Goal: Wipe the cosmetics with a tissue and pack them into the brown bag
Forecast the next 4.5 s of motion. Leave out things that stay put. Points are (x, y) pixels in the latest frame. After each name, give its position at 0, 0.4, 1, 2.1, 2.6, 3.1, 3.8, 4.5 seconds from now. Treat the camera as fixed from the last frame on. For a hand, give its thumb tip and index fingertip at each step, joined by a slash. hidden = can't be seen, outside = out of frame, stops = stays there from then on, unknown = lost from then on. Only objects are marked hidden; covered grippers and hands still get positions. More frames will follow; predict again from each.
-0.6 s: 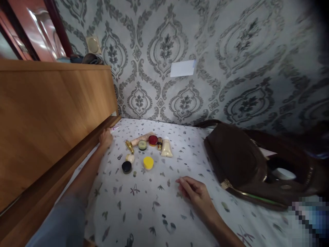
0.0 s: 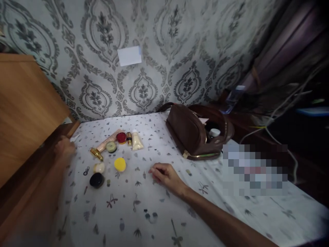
white tissue: hidden (86, 145) (149, 173) (143, 159) hidden hidden (136, 166) (143, 171)
pink and white cosmetic tube: (75, 139) (95, 136) (151, 168) (151, 166) (151, 170) (152, 168) (159, 165) (155, 164)
left hand: (72, 141)/(69, 139) (94, 142)/(89, 138) (155, 172)/(151, 170) (142, 158)/(144, 155) (142, 157)/(142, 153) (143, 159)/(143, 155) (157, 165)/(157, 166) (143, 157)/(144, 155)
right hand: (149, 168)/(151, 177) (150, 169)/(147, 170) (155, 168)/(150, 169) (153, 173)/(147, 161) (123, 155)/(121, 157) (103, 151)/(103, 156) (155, 172)/(155, 172) (159, 170)/(156, 162)

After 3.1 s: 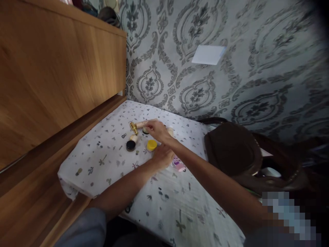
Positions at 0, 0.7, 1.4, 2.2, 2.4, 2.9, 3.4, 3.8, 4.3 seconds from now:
white tissue: hidden (168, 153) (174, 160) (183, 170) (168, 167) (190, 165) (176, 146) (182, 146) (198, 154)
pink and white cosmetic tube: (178, 164) (189, 165) (185, 162) (194, 170) (191, 166) (207, 166) (198, 166) (194, 164) (206, 165)
left hand: (173, 151)/(174, 149) (188, 163)/(187, 164) (174, 150)/(175, 149) (193, 157)/(183, 166) (184, 150)/(170, 158) (192, 151)/(191, 151) (181, 142)/(181, 140) (187, 145)/(185, 143) (198, 161)/(204, 150)
right hand: (147, 127)/(145, 130) (180, 168)/(180, 168) (191, 168)/(189, 160) (193, 175)/(188, 165) (203, 174)/(199, 163) (210, 167)/(210, 169) (211, 169)/(204, 165) (198, 172)/(189, 168) (205, 175)/(194, 169)

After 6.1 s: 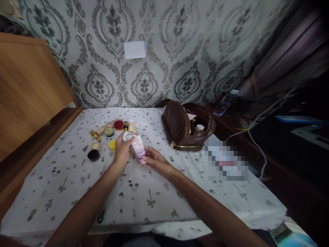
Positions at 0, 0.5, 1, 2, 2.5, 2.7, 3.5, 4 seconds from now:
white tissue: (127, 137) (143, 142) (163, 156) (197, 151) (197, 150) (198, 149) (197, 149) (161, 156)
pink and white cosmetic tube: (139, 149) (161, 143) (209, 126) (218, 115) (207, 128) (207, 129) (204, 128) (204, 128)
left hand: (137, 136)/(133, 134) (145, 140)/(144, 138) (163, 154)/(168, 150) (190, 156)/(201, 139) (189, 154)/(202, 139) (190, 153)/(204, 138) (191, 154)/(200, 134) (157, 158)/(163, 153)
right hand: (142, 156)/(140, 153) (149, 149)/(152, 144) (198, 135)/(197, 126) (220, 117)/(214, 110) (206, 129)/(204, 130) (205, 129)/(205, 131) (217, 121)/(210, 119) (185, 152)/(179, 156)

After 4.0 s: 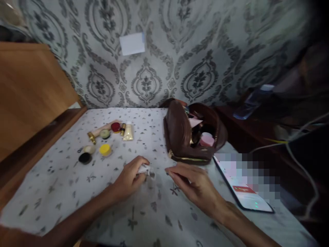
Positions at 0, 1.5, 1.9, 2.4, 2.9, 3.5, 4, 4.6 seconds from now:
white tissue: (145, 170) (73, 139) (128, 164) (122, 179) (126, 176) (115, 167) (120, 172) (114, 166)
shiny gold cosmetic tube: (91, 137) (85, 131) (138, 161) (131, 169) (129, 165) (124, 171) (124, 165) (123, 166)
left hand: (141, 172)/(149, 167) (81, 140)/(84, 136) (130, 166)/(132, 161) (122, 160)/(128, 166) (130, 166)/(127, 159) (119, 150)/(116, 161) (126, 159)/(126, 153) (118, 149)/(119, 159)
right hand: (171, 171)/(165, 174) (116, 176)/(120, 173) (136, 159)/(139, 162) (134, 163)/(136, 170) (130, 167)/(130, 165) (119, 178)/(126, 168) (128, 167)/(126, 172) (122, 171)/(127, 171)

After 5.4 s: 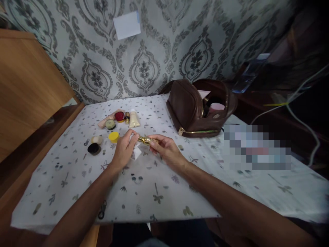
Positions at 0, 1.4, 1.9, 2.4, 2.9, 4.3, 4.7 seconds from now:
white tissue: (136, 150) (137, 149) (145, 155) (139, 160) hidden (223, 136) hidden
shiny gold cosmetic tube: (145, 141) (144, 145) (148, 144) (154, 156) (251, 74) hidden hidden
left hand: (139, 134)/(137, 141) (134, 130)/(137, 132) (145, 140)/(143, 132) (144, 135)/(147, 138) (215, 126)/(213, 116) (218, 134)/(221, 115) (215, 135)/(219, 119)
right hand: (149, 141)/(147, 140) (145, 146)/(145, 149) (149, 142)/(148, 150) (155, 155)/(153, 152) (258, 62)/(257, 65) (212, 112)/(219, 114) (214, 114)/(217, 116)

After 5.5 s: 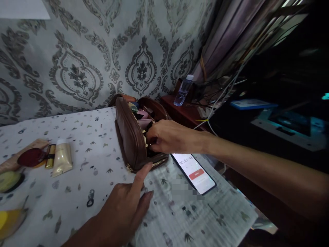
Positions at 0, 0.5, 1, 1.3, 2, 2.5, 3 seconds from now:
white tissue: hidden outside outside outside (1, 189) (50, 153) (50, 154)
left hand: (147, 191)/(151, 162) (135, 219)/(142, 187) (116, 237)/(124, 202) (83, 245)/(93, 219) outside/(15, 179) (58, 147)/(55, 142) (50, 150)/(55, 139)
right hand: (152, 146)/(151, 149) (150, 150)/(148, 145) (149, 152)/(147, 144) (152, 135)/(150, 137) outside outside outside

